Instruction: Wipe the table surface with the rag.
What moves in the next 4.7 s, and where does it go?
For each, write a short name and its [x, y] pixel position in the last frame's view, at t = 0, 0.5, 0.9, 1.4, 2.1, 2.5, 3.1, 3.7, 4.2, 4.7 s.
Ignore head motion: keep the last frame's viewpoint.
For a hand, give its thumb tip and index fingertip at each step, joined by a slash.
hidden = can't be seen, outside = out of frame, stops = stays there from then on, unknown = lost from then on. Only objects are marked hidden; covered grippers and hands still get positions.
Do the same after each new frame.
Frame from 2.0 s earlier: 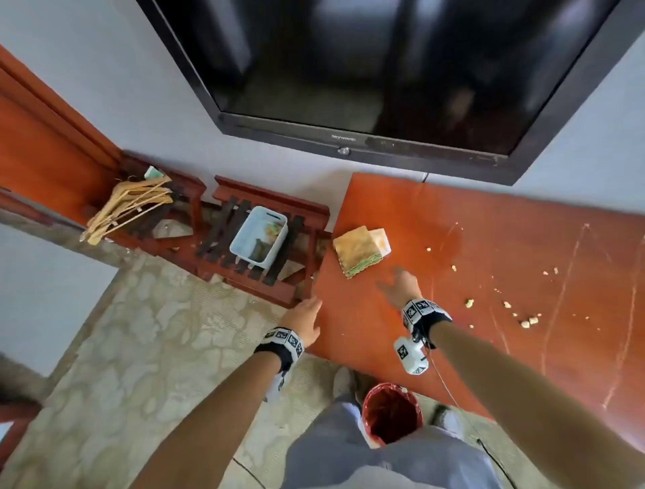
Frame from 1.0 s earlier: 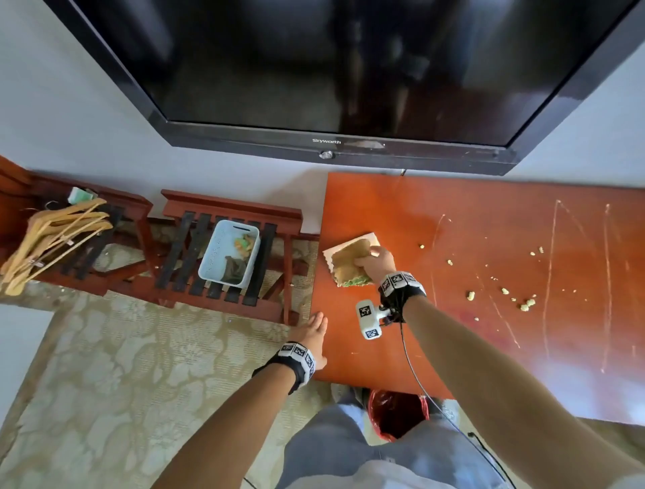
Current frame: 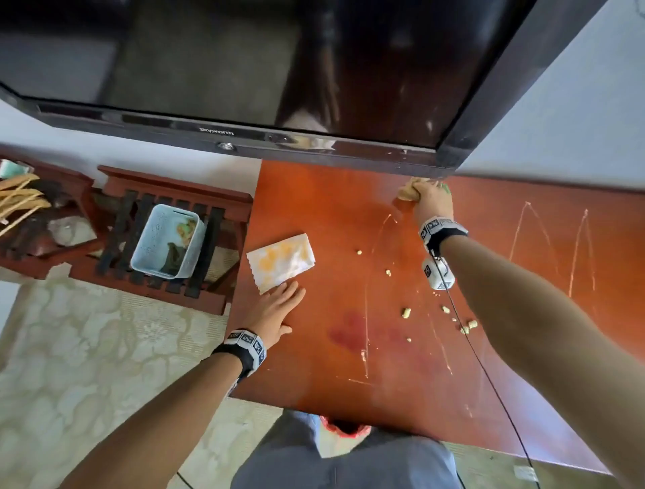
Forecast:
tan and green rag: [415, 190] [356, 261] [339, 323] [423, 202] [374, 302] [306, 321] [359, 353] [432, 377] [478, 265] outside
left hand: [292, 325]/[302, 286] [291, 325]/[302, 287] [286, 334]/[303, 286] [285, 353]/[302, 288] [287, 351]/[303, 289] [264, 357]/[262, 297] [309, 377]/[295, 309] [351, 389]/[322, 323] [365, 359]/[337, 304] [405, 270]/[396, 250]
right hand: [420, 202]/[409, 196] [360, 272]/[351, 267] [355, 331]/[333, 320] [436, 213]/[418, 200] [375, 298]/[372, 299] [321, 330]/[297, 313] [373, 371]/[355, 365] [437, 395]/[419, 397] [474, 252]/[465, 250] [636, 242]/[623, 244]

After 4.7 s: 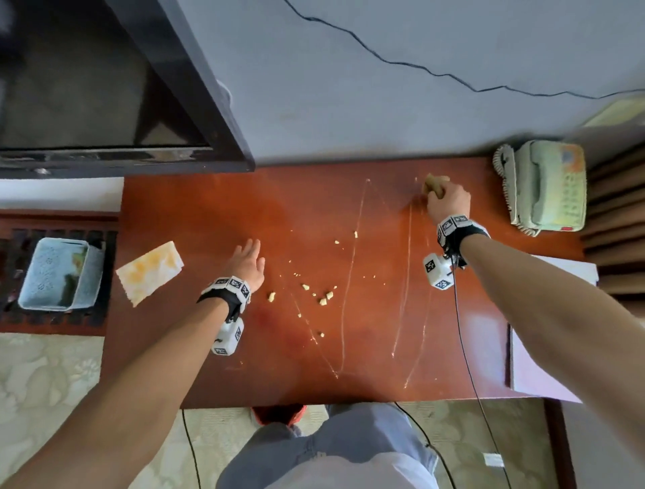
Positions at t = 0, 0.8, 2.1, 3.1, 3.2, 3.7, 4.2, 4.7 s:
tan and green rag: [435, 186] [364, 218] [305, 291] [429, 282] [413, 278] [311, 278] [326, 209] [286, 285]
left hand: [261, 258]/[256, 241] [254, 253]/[253, 242] [253, 259]/[257, 245] [235, 275]/[245, 250] [222, 284]/[229, 257] [215, 361]/[185, 298] stops
right hand: [434, 198]/[429, 201] [361, 224]/[356, 220] [306, 302]/[295, 296] [416, 281]/[419, 283] [399, 279]/[404, 280] [309, 282]/[305, 279] [318, 215]/[318, 215] [291, 289]/[286, 293]

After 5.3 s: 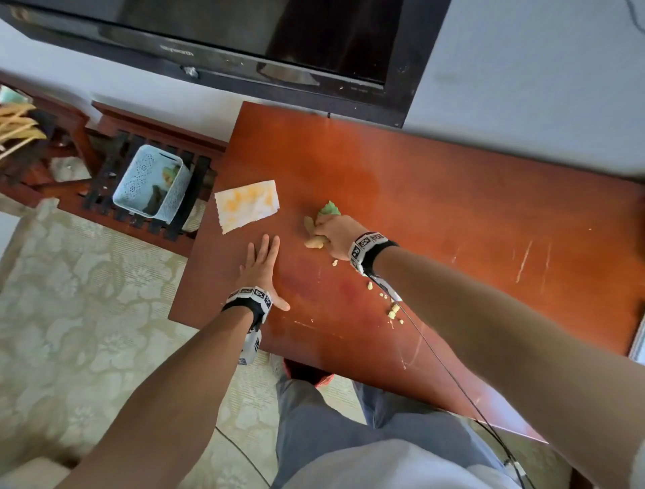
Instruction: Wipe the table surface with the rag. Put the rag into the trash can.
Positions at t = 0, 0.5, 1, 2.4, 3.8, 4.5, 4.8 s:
tan and green rag: [319, 226] [376, 274] [392, 232] [399, 322] [318, 390] [316, 349] [317, 350]
small trash can with red liner: [308, 373] [308, 373] [308, 373] [308, 373] [308, 373] [312, 355] [315, 357]
left hand: [287, 311]/[276, 239] [287, 311]/[276, 239] [286, 311]/[275, 239] [281, 364]/[290, 301] [284, 409]/[276, 390] [290, 371]/[286, 366] [293, 373]/[289, 367]
right hand: [329, 238]/[320, 242] [391, 292]/[368, 286] [391, 243]/[386, 238] [403, 330]/[398, 320] [318, 388]/[313, 379] [320, 347]/[307, 347] [320, 346]/[312, 346]

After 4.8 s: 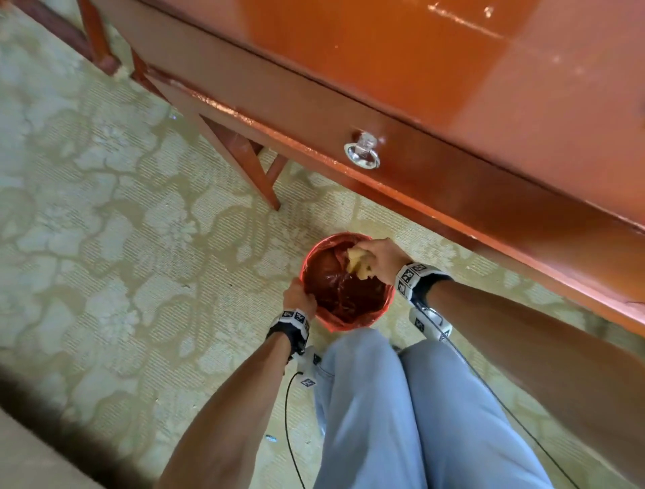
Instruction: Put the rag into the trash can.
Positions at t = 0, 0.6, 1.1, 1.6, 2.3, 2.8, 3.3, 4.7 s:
tan and green rag: [360, 262] [428, 329] hidden outside outside outside hidden [546, 315]
small trash can with red liner: [346, 281] [373, 355] [470, 437] [481, 368] [475, 310] [476, 301] [488, 307] [477, 327]
left hand: [307, 297]/[302, 288] [295, 366]/[291, 350] [345, 416]/[335, 382] [362, 358]/[345, 297] [388, 326]/[373, 306] [403, 315]/[380, 297] [405, 320]/[383, 294] [391, 333]/[380, 312]
right hand: [367, 257]/[352, 254] [433, 306]/[424, 289] unknown

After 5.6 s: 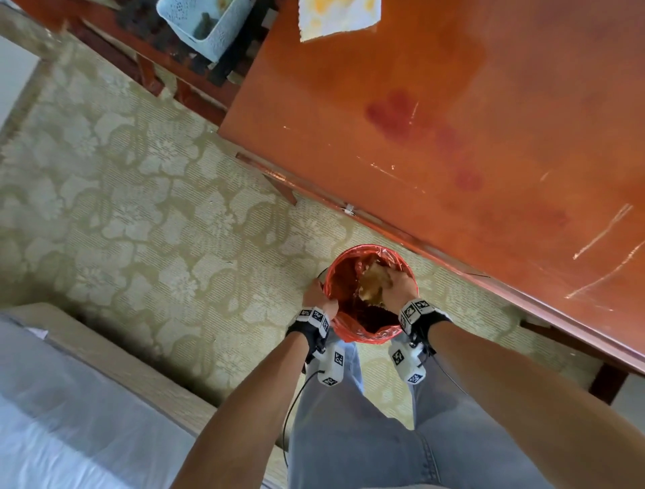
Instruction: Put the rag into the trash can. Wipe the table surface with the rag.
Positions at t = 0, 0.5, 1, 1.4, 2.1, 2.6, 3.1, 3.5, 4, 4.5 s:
tan and green rag: [373, 283] [342, 252] [312, 227] [312, 227] [418, 85] [330, 92] [296, 148] [270, 124] [255, 57] [262, 121]
small trash can with red liner: [370, 293] [336, 269] [325, 253] [322, 259] [312, 249] stops
left hand: [328, 305]/[327, 291] [303, 279]/[300, 271] [303, 266]/[296, 261] [305, 278]/[297, 271] [274, 163]/[226, 153] [289, 160]/[230, 109] [257, 166]/[233, 107] [209, 141]/[231, 105] [214, 116]/[202, 102] [223, 87]/[229, 56]
right hand: [383, 278]/[378, 268] [343, 241]/[346, 241] [314, 222]/[312, 217] [312, 222]/[311, 221] [426, 102]/[413, 89] [322, 122]/[319, 92] [299, 181]/[288, 166] [278, 152]/[260, 137] [263, 94]/[247, 75] [270, 150]/[250, 132]

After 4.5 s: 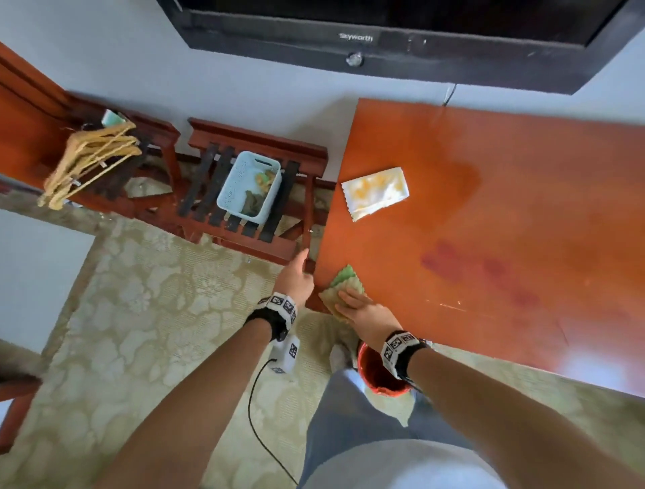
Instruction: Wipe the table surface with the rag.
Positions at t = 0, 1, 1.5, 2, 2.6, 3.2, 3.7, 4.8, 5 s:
tan and green rag: [342, 291] [448, 185] [442, 212] [405, 113] [358, 198] [361, 114] [370, 262] [417, 161] [409, 225]
white cloth with orange blotches: [375, 193] [375, 193] [386, 190] [354, 160] [341, 152] [314, 178] [358, 184] [360, 186] [364, 179]
left hand: [307, 274]/[305, 249] [360, 234]/[352, 211] [385, 176]/[390, 171] [344, 146]/[348, 142] [330, 139]/[334, 133] [302, 161]/[303, 158] [354, 164]/[353, 160] [373, 205]/[373, 176] [369, 183]/[380, 162]
right hand: [356, 314]/[333, 301] [441, 208]/[434, 191] [428, 260]/[427, 224] [412, 120]/[400, 118] [375, 219]/[348, 209] [372, 144]/[349, 133] [393, 291]/[369, 281] [429, 188]/[407, 179] [426, 259]/[401, 243]

